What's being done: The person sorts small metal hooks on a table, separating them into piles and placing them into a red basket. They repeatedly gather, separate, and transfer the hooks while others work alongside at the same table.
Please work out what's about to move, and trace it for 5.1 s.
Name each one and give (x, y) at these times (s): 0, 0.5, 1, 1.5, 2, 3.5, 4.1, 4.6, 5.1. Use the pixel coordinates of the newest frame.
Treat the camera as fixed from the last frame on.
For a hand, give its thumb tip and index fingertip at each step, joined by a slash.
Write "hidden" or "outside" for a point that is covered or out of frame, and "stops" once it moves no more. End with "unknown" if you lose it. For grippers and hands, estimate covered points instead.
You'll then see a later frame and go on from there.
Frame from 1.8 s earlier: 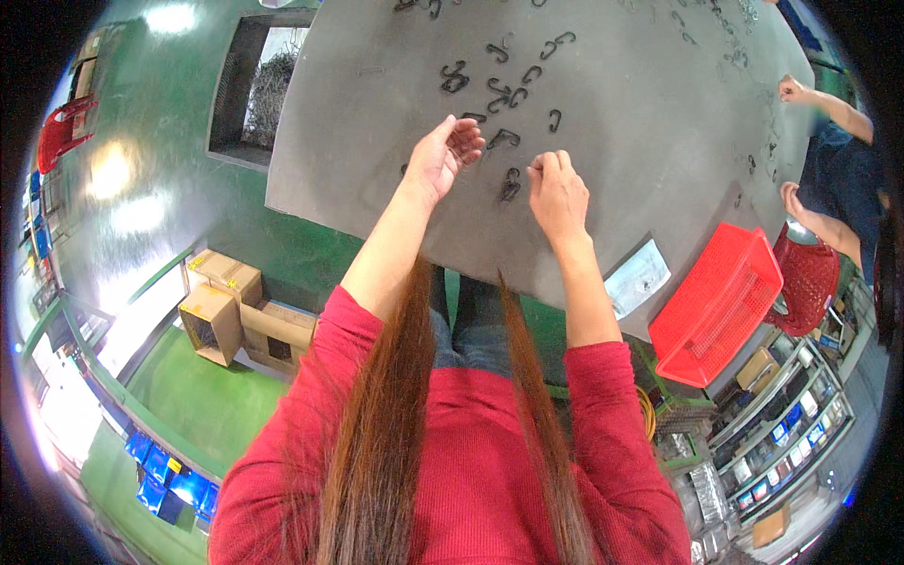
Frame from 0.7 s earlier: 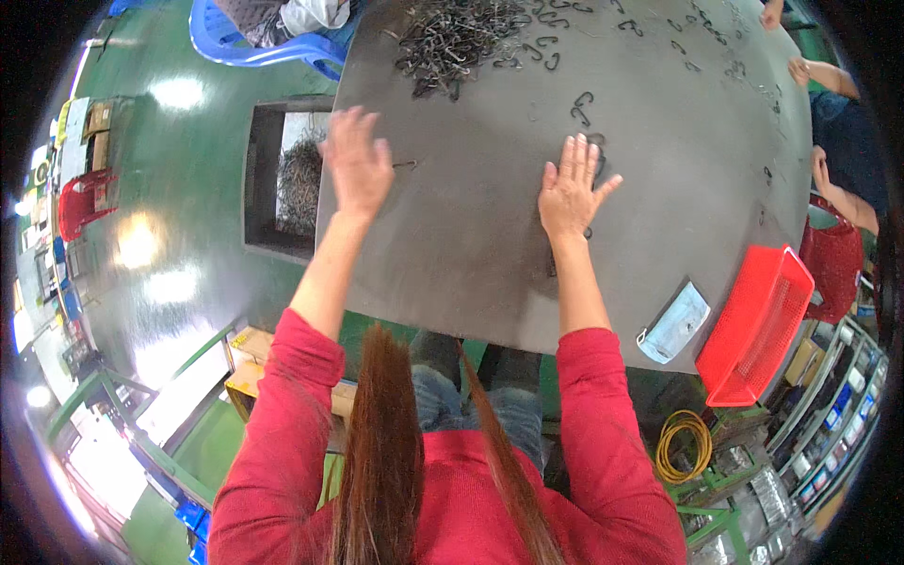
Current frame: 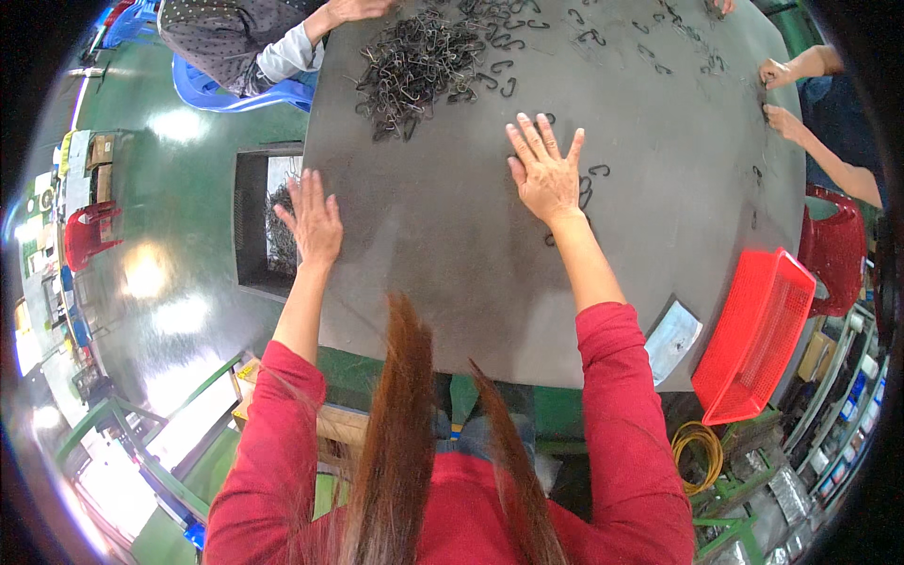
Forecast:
small group of black hooks: (572, 181) (632, 208) (637, 205) (639, 204) (630, 209) stops
bunch of black hooks mixed with wire pins: (400, 96) (409, 77) (421, 115) (403, 161) (393, 200) (439, 220) (433, 238) (415, 251) (415, 251)
left hand: (332, 198)/(318, 170) (408, 95)/(379, 68) (407, 144)/(402, 132) (375, 174)/(376, 154) (349, 219)/(349, 198) (419, 261)/(418, 246) (384, 251)/(384, 237) (410, 218)/(427, 206) (385, 224)/(410, 206)
right hand: (516, 162)/(515, 129) (572, 227)/(577, 192) (576, 191)/(580, 159) (589, 204)/(600, 177) (423, 196)/(411, 175) (457, 227)/(466, 199) (452, 210)/(457, 208) (456, 193)/(455, 196) (431, 224)/(425, 213)

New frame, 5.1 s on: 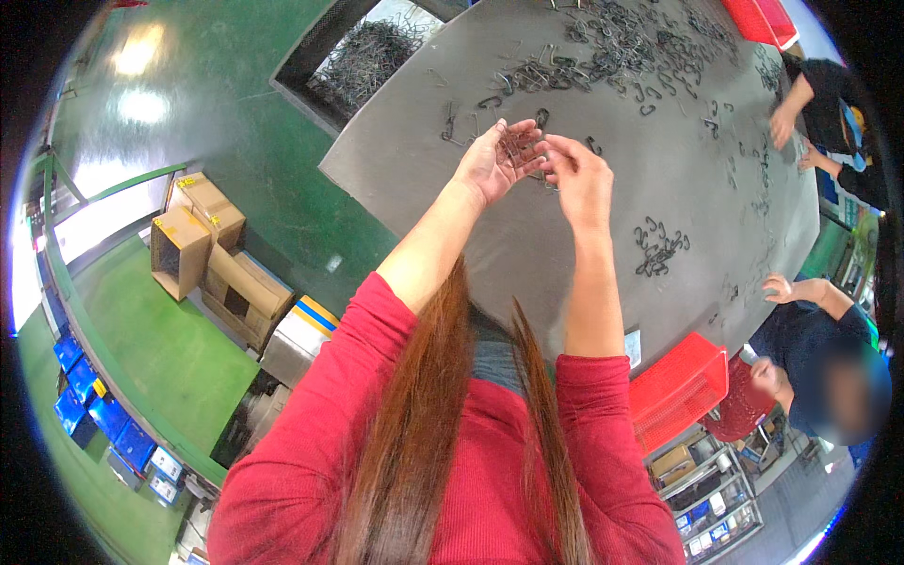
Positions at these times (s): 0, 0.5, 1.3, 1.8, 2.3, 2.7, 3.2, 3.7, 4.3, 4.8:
left hand: (496, 119)/(529, 123) (332, 29)/(362, 26) (446, 87)/(445, 75) (331, 51)/(327, 46) (435, 44)/(441, 24) (500, 65)/(520, 43) (465, 50)/(476, 27) (578, 78)/(575, 67) (514, 47)/(524, 49) (495, 59)/(500, 64)
right hand: (551, 150)/(549, 139) (494, 122)/(509, 122) (507, 140)/(519, 135) (412, 66)/(423, 64) (492, 66)/(529, 53) (567, 85)/(583, 73) (575, 92)/(583, 97) (592, 139)/(593, 140) (553, 72)/(553, 69) (568, 77)/(575, 75)

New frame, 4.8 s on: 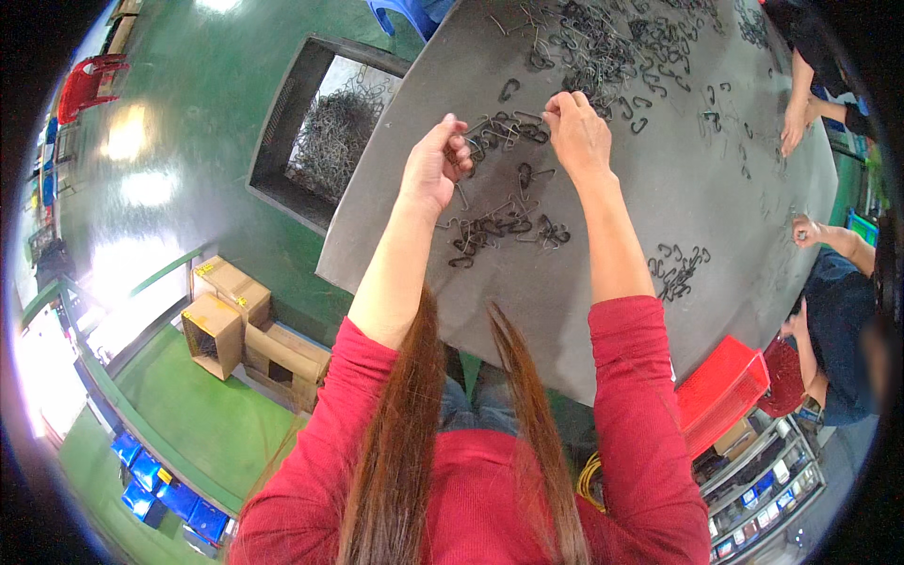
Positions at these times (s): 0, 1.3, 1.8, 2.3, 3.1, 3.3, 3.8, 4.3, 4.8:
left hand: (457, 121)/(465, 122) (331, 129)/(334, 123) (311, 129)/(313, 119) (482, 124)/(480, 118) (470, 158)/(462, 153) (459, 160)/(453, 156) (342, 128)/(344, 127) (324, 152)/(323, 152) (464, 202)/(466, 194)
right hand: (543, 113)/(550, 108) (554, 178)/(560, 173) (441, 119)/(443, 110) (509, 141)/(515, 134) (527, 146)/(521, 134) (516, 145)/(512, 133) (405, 132)/(410, 125) (488, 185)/(498, 184) (553, 215)/(550, 212)

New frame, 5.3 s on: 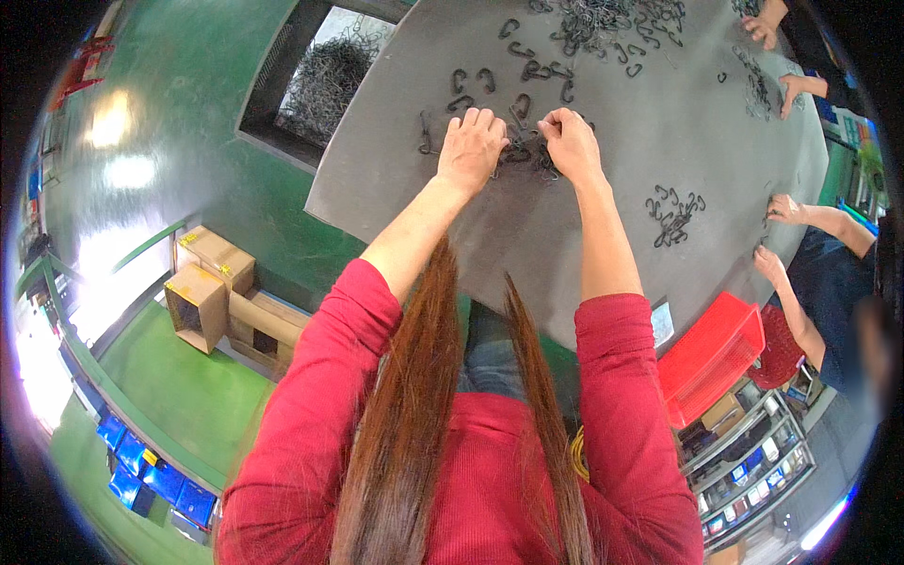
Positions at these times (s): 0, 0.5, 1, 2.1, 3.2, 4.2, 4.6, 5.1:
left hand: (504, 141)/(497, 134) (457, 107)/(458, 100) (490, 141)/(488, 134) (429, 121)/(435, 106) (524, 143)/(533, 138) (360, 105)/(362, 99) (414, 142)/(443, 150) (471, 157)/(473, 156)
right hand: (538, 123)/(544, 123) (532, 128)/(539, 127) (524, 126)/(534, 125) (542, 147)/(554, 142) (561, 182)/(568, 178) (449, 160)/(455, 150) (476, 160)/(488, 155) (571, 147)/(572, 149)

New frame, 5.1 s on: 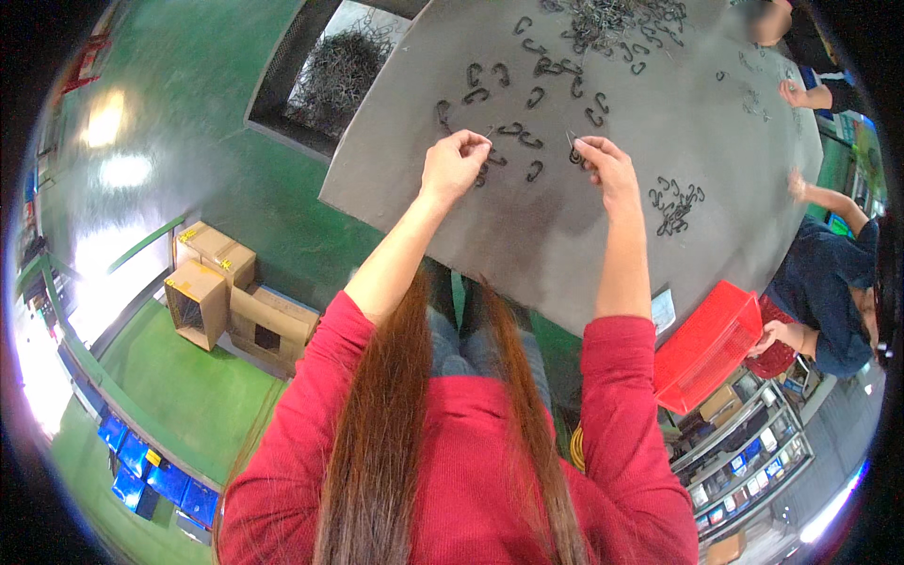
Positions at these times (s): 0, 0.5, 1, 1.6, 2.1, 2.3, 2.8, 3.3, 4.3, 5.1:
bunch of black hooks mixed with wire pins: (506, 147) (506, 147) (506, 147) (506, 147) (506, 147) (506, 147) (506, 147) (550, 100) (649, 188) (647, 212)
left hand: (485, 148)/(485, 147) (566, 152)/(554, 139) (552, 150)/(544, 141) (465, 144)/(486, 152) (393, 146)/(414, 149) (406, 139)/(430, 142) (313, 95)/(332, 93) (432, 25)/(433, 5) (466, 76)/(478, 42) (629, 181)/(642, 154)
right hand: (580, 139)/(580, 141) (609, 178)/(615, 177) (567, 196)/(571, 196) (524, 168)/(529, 163) (471, 147)/(485, 145) (461, 148)/(471, 148) (426, 160)/(422, 126) (508, 66)/(536, 47) (594, 163)/(616, 143) (669, 303)/(693, 303)

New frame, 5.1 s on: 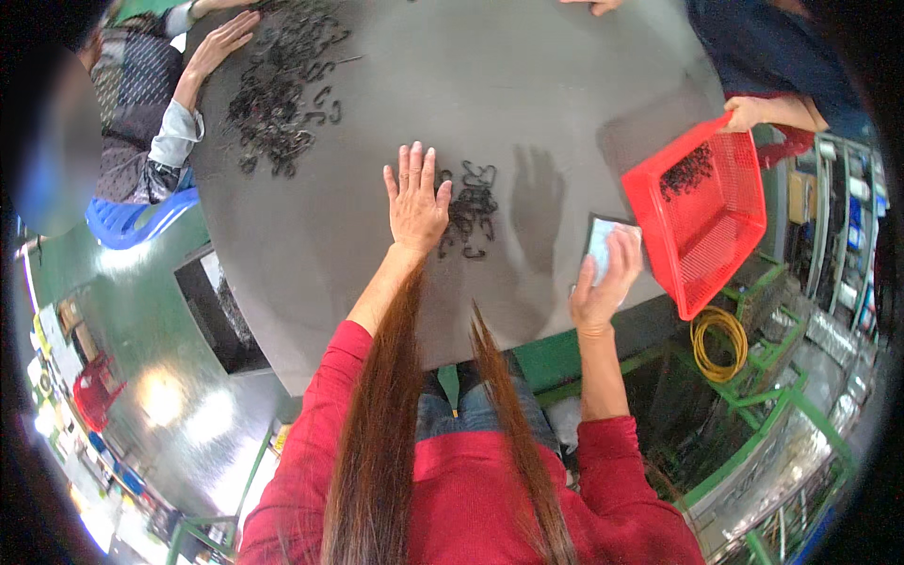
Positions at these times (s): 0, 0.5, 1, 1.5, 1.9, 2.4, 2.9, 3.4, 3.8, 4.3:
red plastic basket: (698, 212) (698, 212) (690, 232) (655, 412) (519, 370) (538, 383) (689, 337) (699, 222) (715, 242) (715, 242)
light blue face mask: (610, 247) (602, 269) stops
bunch of black hooks mixed with wire pins: (466, 208) (468, 205) (485, 190) (508, 219) (520, 342) (525, 392) (672, 350) (697, 234) (718, 261) hidden
left hand: (447, 185)/(429, 153) (451, 227)/(435, 175) (489, 221)/(473, 154) (507, 237)/(535, 209) (528, 341)/(549, 319) (489, 366)/(514, 340) (418, 285)/(419, 251) (390, 353)/(379, 334) (307, 267)/(280, 250) (303, 256)/(275, 235)
right hand: (583, 253)/(608, 230) (590, 321)/(607, 304) (692, 297)/(693, 291) (619, 459)/(625, 453) (487, 419)/(498, 413) (512, 432)/(521, 427) (663, 395)/(665, 388) (692, 285)/(685, 281) (595, 228)/(608, 194) (298, 163)/(277, 144)

